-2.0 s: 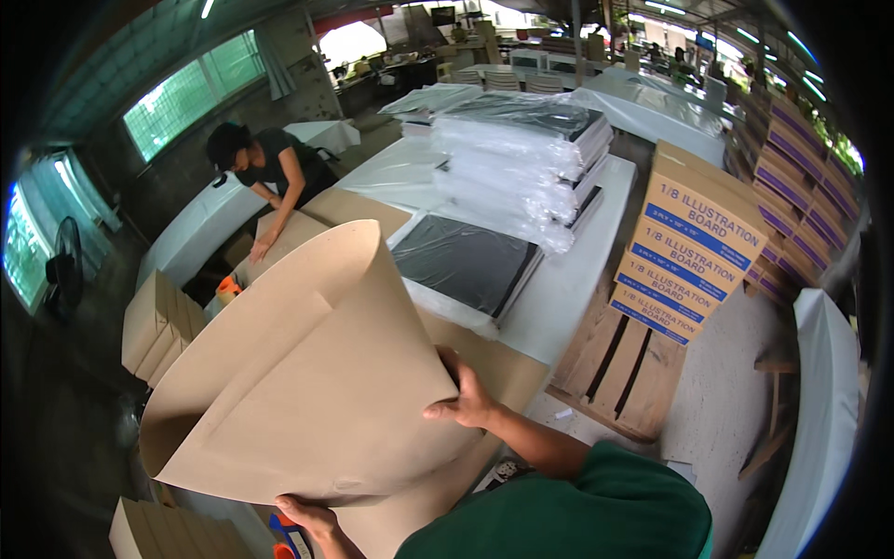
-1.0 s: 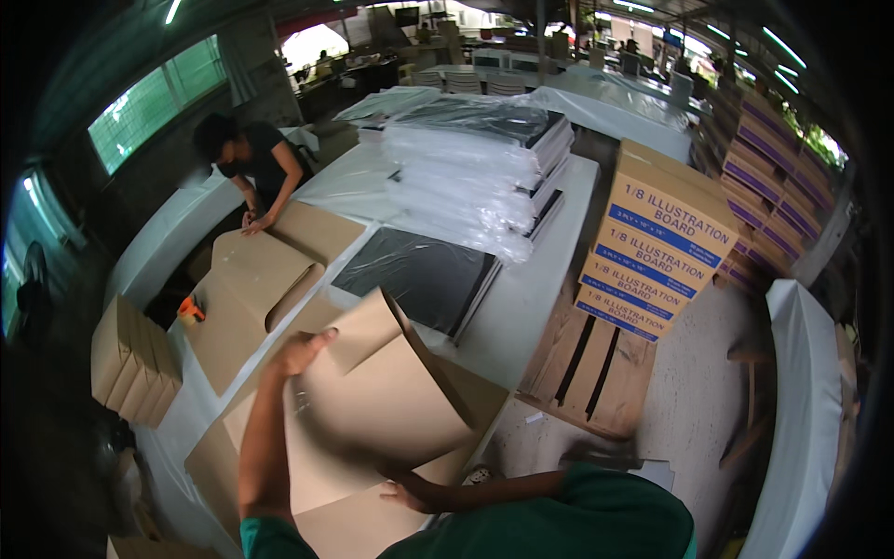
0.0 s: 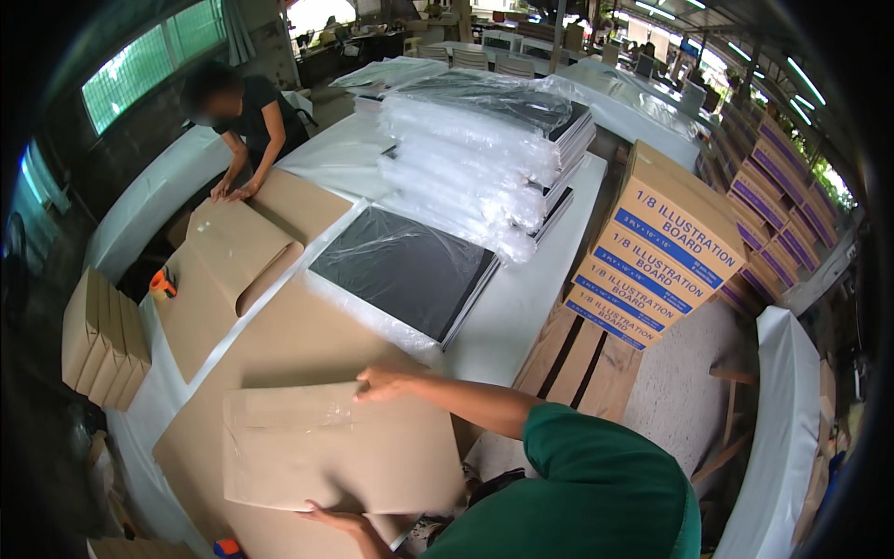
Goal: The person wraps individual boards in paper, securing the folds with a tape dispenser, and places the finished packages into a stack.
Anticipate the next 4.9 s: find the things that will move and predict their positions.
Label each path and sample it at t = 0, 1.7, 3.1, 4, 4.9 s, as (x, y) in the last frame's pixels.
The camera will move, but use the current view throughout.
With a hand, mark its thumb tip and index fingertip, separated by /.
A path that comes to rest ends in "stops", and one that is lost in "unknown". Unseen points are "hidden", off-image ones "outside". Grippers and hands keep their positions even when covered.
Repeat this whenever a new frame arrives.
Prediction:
brown paper-wrapped board package: (335, 447) (292, 467) (294, 453) (300, 459) (283, 456)
left hand: (305, 499)/(294, 496) (394, 529)/(367, 528) (333, 502)/(347, 494) (391, 553)/(405, 554) (342, 511)/(306, 488)
right hand: (358, 400)/(362, 384) (399, 520)/(380, 494) (431, 508)/(403, 490) (433, 517)/(436, 520) (360, 485)/(317, 466)

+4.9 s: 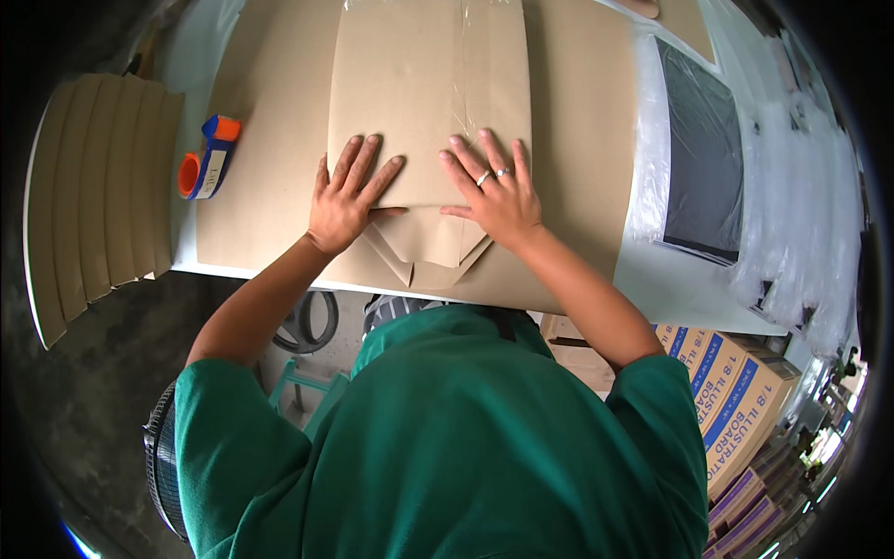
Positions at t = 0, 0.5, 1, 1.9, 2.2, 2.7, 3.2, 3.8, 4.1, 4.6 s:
brown paper-wrapped board package: (429, 105) (429, 108) (429, 104) (432, 125) (420, 116) (450, 106) (444, 109) (435, 118) (444, 105) (452, 118)
left hand: (398, 211)/(401, 157) (374, 212)/(395, 162) (452, 203)/(453, 144) (449, 207)/(469, 158) (421, 201)/(458, 163) (367, 195)/(342, 165) (392, 250)/(388, 200) (371, 316)/(383, 304) (402, 175)/(431, 131) (447, 176)/(508, 169)
right hand: (448, 213)/(445, 154) (466, 196)/(437, 162) (465, 202)/(461, 152) (462, 269)/(501, 218) (415, 221)/(467, 204) (432, 199)/(470, 196) (408, 194)/(455, 184) (414, 197)/(455, 181) (414, 178)/(461, 171) (460, 244)/(463, 244)

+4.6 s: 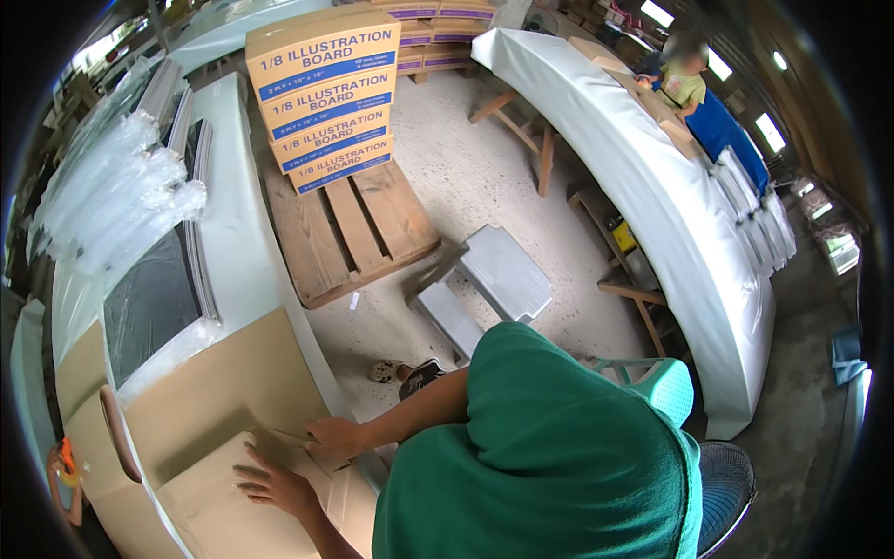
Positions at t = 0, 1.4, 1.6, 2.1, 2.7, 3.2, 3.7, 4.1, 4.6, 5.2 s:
brown paper-wrapped board package: (237, 503) (241, 476) (243, 468) (240, 481) (249, 497) (251, 491) (243, 472) (242, 480) (249, 486) (247, 492)
left hand: (280, 477)/(245, 449) (296, 463)/(296, 464) (291, 459)/(294, 464) (297, 460)/(302, 470) (297, 456)/(297, 469) (285, 465)/(281, 477) (276, 459)/(275, 477) (285, 452)/(281, 465) (289, 452)/(285, 461) (289, 452)/(288, 462)
right hand: (309, 448)/(314, 440) (282, 455)/(287, 448) (311, 457)/(285, 433) (319, 468)/(286, 444) (320, 461)/(286, 439) (308, 469)/(278, 452) (297, 468)/(269, 446) (305, 456)/(277, 435) (310, 453)/(279, 432) (313, 453)/(279, 433)

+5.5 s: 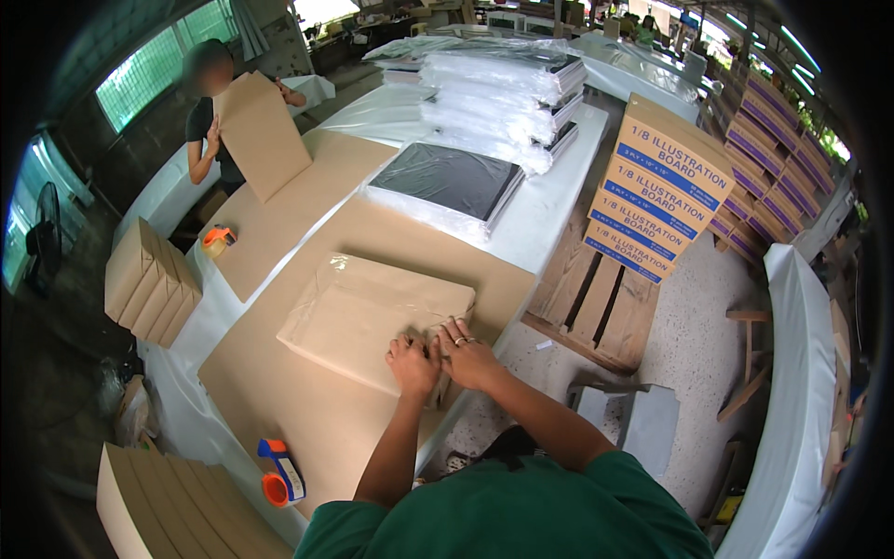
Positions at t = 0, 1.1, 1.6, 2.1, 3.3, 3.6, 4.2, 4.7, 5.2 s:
brown paper-wrapped board package: (377, 321) (435, 306) (444, 297) (451, 305) (444, 301) (448, 301) (456, 299) (450, 306) (433, 310)
left hand: (436, 342)/(423, 343) (418, 335)/(404, 342) (403, 333)/(395, 323) (428, 334)/(411, 336) (414, 331)/(395, 332) (418, 332)/(404, 337) stops
right hand: (442, 362)/(442, 329) (566, 483)/(571, 479) (569, 475)/(573, 473) unknown

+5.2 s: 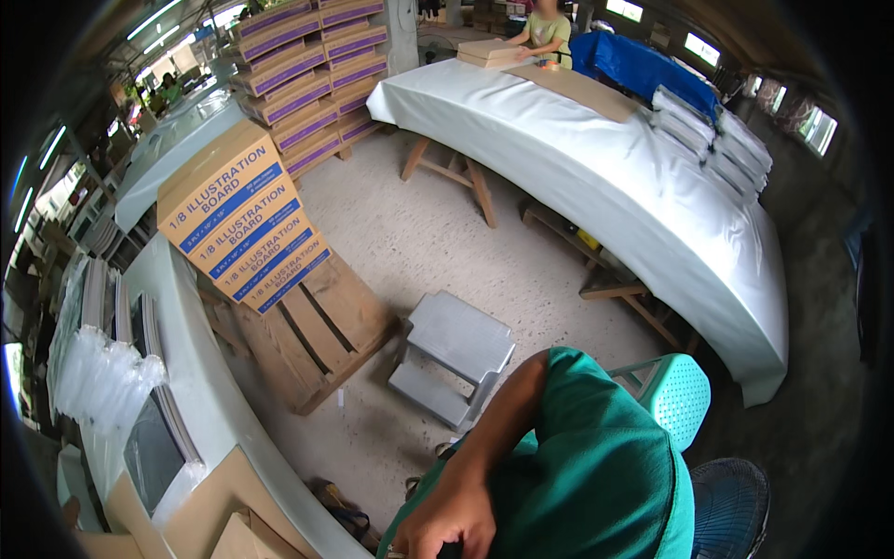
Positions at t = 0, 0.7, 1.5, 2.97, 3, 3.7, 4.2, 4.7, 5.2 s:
brown paper-wrapped board package: (251, 539) (250, 539) outside outside outside outside outside outside outside
left hand: outside outside outside outside outside outside (278, 558)/outside outside outside
right hand: outside (363, 477)/(346, 482) (465, 427)/(466, 422) (463, 423)/(467, 421) (461, 423)/(465, 421) (286, 553)/(258, 534) (297, 556)/(268, 539) (294, 558)/(266, 552) outside/(267, 553)

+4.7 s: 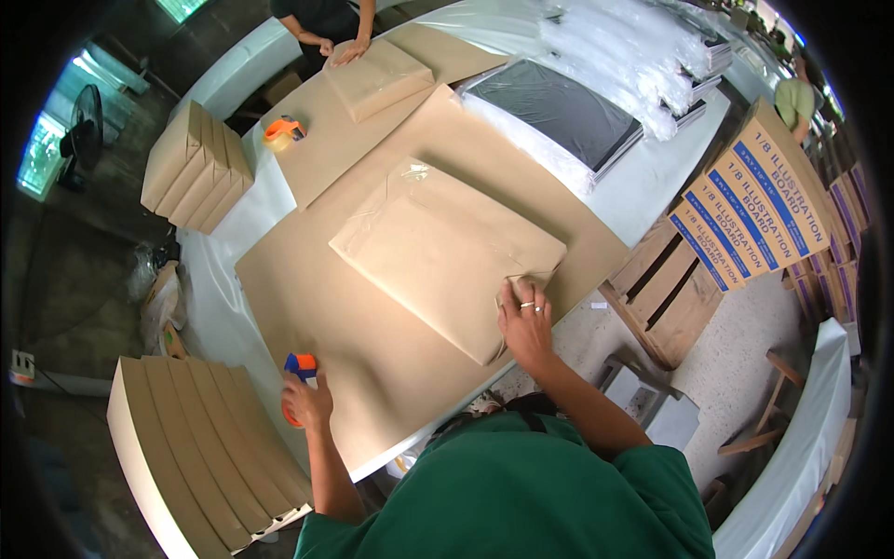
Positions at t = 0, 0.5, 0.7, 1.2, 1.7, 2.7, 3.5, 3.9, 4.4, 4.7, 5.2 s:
brown paper-wrapped board package: (447, 254) (471, 259) (451, 262) (460, 256) (455, 252) (446, 251) (450, 248) (485, 154) (419, 192) (434, 187) (438, 193)
blue and orange tape dispenser: (298, 387) (395, 273) (525, 236) (453, 331) (408, 379) (325, 357) stops
left hand: (319, 378)/(286, 373) (413, 275)/(384, 233) (537, 233)/(529, 198) (466, 341)/(462, 311) (432, 381)/(422, 365) (446, 308)/(400, 300) (409, 335)/(385, 328) (246, 416)/(232, 277) (360, 320)/(291, 246) (412, 291)/(351, 272) (420, 305)/(383, 289)
right hand: (502, 310)/(512, 279) (492, 312)/(510, 279) (489, 309)/(506, 283) (498, 308)/(507, 291) (496, 311)/(499, 279) (534, 219)/(531, 222) (524, 201)/(492, 199) (625, 58)/(496, 24) (558, 79)/(482, 49) (550, 136)/(507, 117) unknown

